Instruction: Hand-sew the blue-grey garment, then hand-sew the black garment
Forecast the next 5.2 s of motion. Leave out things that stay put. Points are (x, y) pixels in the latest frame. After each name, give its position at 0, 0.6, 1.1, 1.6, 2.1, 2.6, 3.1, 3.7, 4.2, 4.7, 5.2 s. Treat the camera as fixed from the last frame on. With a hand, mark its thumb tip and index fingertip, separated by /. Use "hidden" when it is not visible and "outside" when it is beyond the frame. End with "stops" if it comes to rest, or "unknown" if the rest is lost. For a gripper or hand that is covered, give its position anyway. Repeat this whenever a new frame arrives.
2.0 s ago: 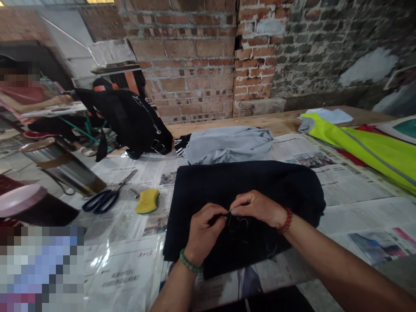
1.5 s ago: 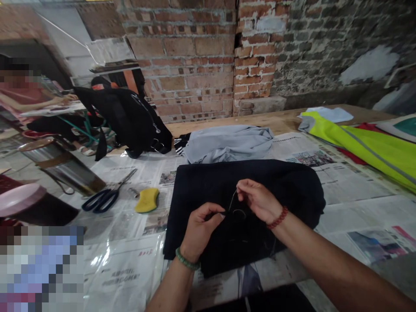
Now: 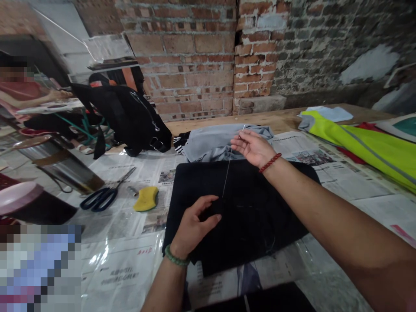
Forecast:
sewing needle with thread: (242, 131) (221, 171) (212, 204) (214, 206) (214, 197) (215, 205) (221, 202) (262, 159) (267, 160) (226, 218) (217, 222)
left hand: (220, 215)/(218, 199) (207, 207)/(208, 207) (208, 208)/(207, 209) (211, 208)/(210, 208) (210, 205)/(208, 207) (212, 206)/(209, 207) (218, 206)/(216, 207) (217, 205)/(214, 206) (213, 208)/(212, 207) (209, 222)/(209, 199) (210, 220)/(208, 198)
right hand: (240, 134)/(242, 132) (226, 171)/(221, 172) (221, 201)/(212, 209) (219, 206)/(214, 209) (222, 196)/(214, 192) (219, 211)/(216, 208) (225, 203)/(222, 206) (263, 154)/(256, 155) (264, 164)/(259, 164) (232, 223)/(231, 230) (221, 227)/(220, 235)

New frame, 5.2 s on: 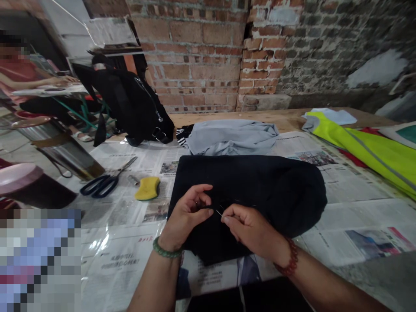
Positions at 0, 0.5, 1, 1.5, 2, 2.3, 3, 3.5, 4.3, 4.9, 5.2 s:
sewing needle with thread: (220, 213) (220, 205) (231, 189) (222, 200) (222, 197) (224, 195) (220, 191) (228, 191) (227, 194) (227, 188) (227, 188)
left hand: (214, 211)/(212, 189) (218, 209)/(214, 187) (219, 203)/(215, 196) (214, 201)/(203, 177) (221, 204)/(218, 200) (220, 205)/(227, 202) (220, 201)/(223, 199) (223, 199)/(225, 197) (226, 201)/(225, 199) (218, 199)/(222, 195) (220, 202)/(227, 199)
right hand: (225, 218)/(223, 226) (223, 204)/(222, 212) (232, 195)/(227, 200) (225, 201)/(219, 205) (226, 202)/(220, 204) (228, 201)/(226, 202) (244, 168)/(237, 165) (233, 184)/(224, 191) (228, 189)/(225, 196) (227, 189)/(230, 198) (228, 192)/(226, 197)

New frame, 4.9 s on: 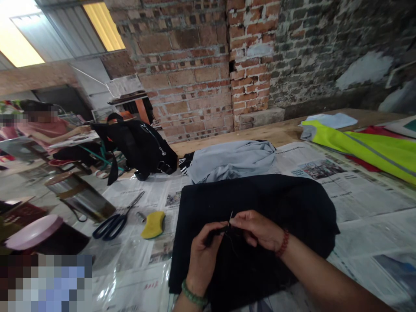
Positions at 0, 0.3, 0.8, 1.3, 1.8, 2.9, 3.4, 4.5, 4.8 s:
sewing needle with thread: (230, 218) (230, 219) (233, 214) (237, 188) (231, 158) (222, 226) (223, 218) (220, 220) (219, 221)
left hand: (222, 233)/(226, 228) (225, 236)/(230, 232) (228, 230)/(225, 229) (220, 231)/(220, 227) (218, 229)/(215, 229) (221, 231)/(218, 228) (223, 229)/(220, 231) (219, 230)/(216, 229) (218, 229)/(215, 230)
right hand: (229, 220)/(235, 229) (231, 224)/(230, 229) (231, 215)/(235, 222) (237, 192)/(237, 193) (231, 161)/(232, 160) (232, 230)/(226, 234) (233, 218)/(221, 210) (227, 221)/(223, 225) (227, 219)/(222, 223)

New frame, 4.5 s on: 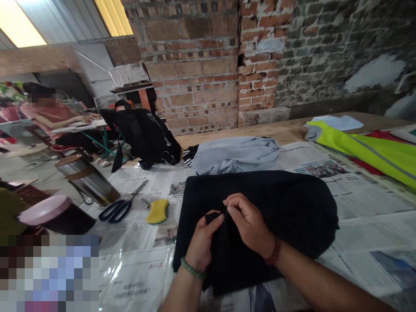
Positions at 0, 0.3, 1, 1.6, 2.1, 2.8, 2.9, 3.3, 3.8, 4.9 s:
sewing needle with thread: (226, 207) (225, 208) (236, 154) (224, 225) (223, 222) (227, 221) (226, 218) (222, 212) (231, 215) (251, 183)
left hand: (224, 217)/(220, 216) (222, 216)/(219, 217) (216, 219)/(212, 216) (213, 218)/(209, 219) (216, 220)/(216, 217) (225, 224)/(229, 222) (224, 224)/(228, 221) (217, 221)/(224, 218) (225, 222)/(234, 217) (222, 214)/(217, 214)
right hand: (233, 208)/(228, 212) (233, 206)/(228, 209) (239, 156)/(239, 154) (230, 231)/(228, 239) (229, 229)/(227, 236) (230, 221)/(228, 220) (238, 213)/(233, 208) (231, 199)/(227, 193) (232, 212)/(229, 212) (252, 185)/(253, 182)

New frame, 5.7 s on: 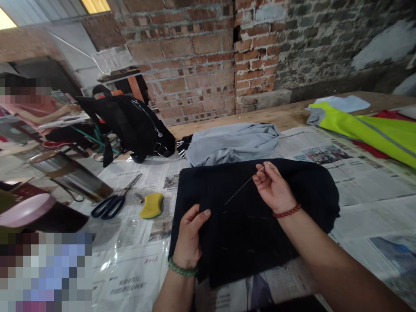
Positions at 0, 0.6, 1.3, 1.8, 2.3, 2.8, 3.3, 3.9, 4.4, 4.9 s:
sewing needle with thread: (263, 166) (223, 203) (223, 206) (224, 205) (225, 207) (222, 210) (221, 211) (232, 201) (255, 171) (258, 168)
left hand: (211, 211)/(207, 209) (218, 214)/(216, 207) (216, 213)/(214, 211) (216, 212)/(215, 210) (222, 213)/(219, 214) (217, 211)/(214, 209) (221, 213)/(219, 210) (223, 213)/(222, 212) (219, 215)/(216, 210) (214, 214)/(211, 210)
right hand: (265, 166)/(267, 164) (227, 206)/(222, 208) (227, 210)/(218, 217) (228, 209)/(222, 216) (226, 212)/(225, 217) (235, 204)/(227, 199) (226, 213)/(222, 211) (236, 192)/(238, 195) (256, 170)/(255, 173) (255, 175)/(253, 173)

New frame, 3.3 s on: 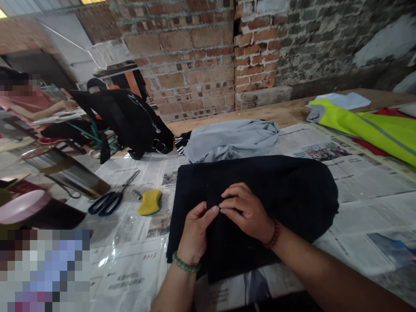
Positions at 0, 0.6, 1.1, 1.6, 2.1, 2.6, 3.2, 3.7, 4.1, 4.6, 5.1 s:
sewing needle with thread: (220, 208) (230, 198) (254, 168) (257, 164) (218, 212) (220, 209) (222, 204) (225, 201) (227, 199) (230, 192) (243, 176)
left hand: (219, 209)/(217, 206) (221, 210)/(220, 209) (218, 212)/(215, 207) (212, 210)/(209, 207) (212, 210)/(207, 206) (215, 212)/(217, 209) (220, 217)/(228, 213) (218, 214)/(224, 212) (218, 216)/(227, 213) (223, 207)/(221, 210) (215, 206)/(213, 208)
right hand: (224, 209)/(220, 208) (235, 189)/(237, 192) (256, 167)/(254, 169) (254, 171)/(252, 169) (228, 222)/(223, 224) (231, 219)/(224, 220) (223, 209)/(226, 210) (232, 194)/(227, 185) (230, 201)/(225, 204) (230, 192)/(232, 195) (244, 175)/(244, 176)

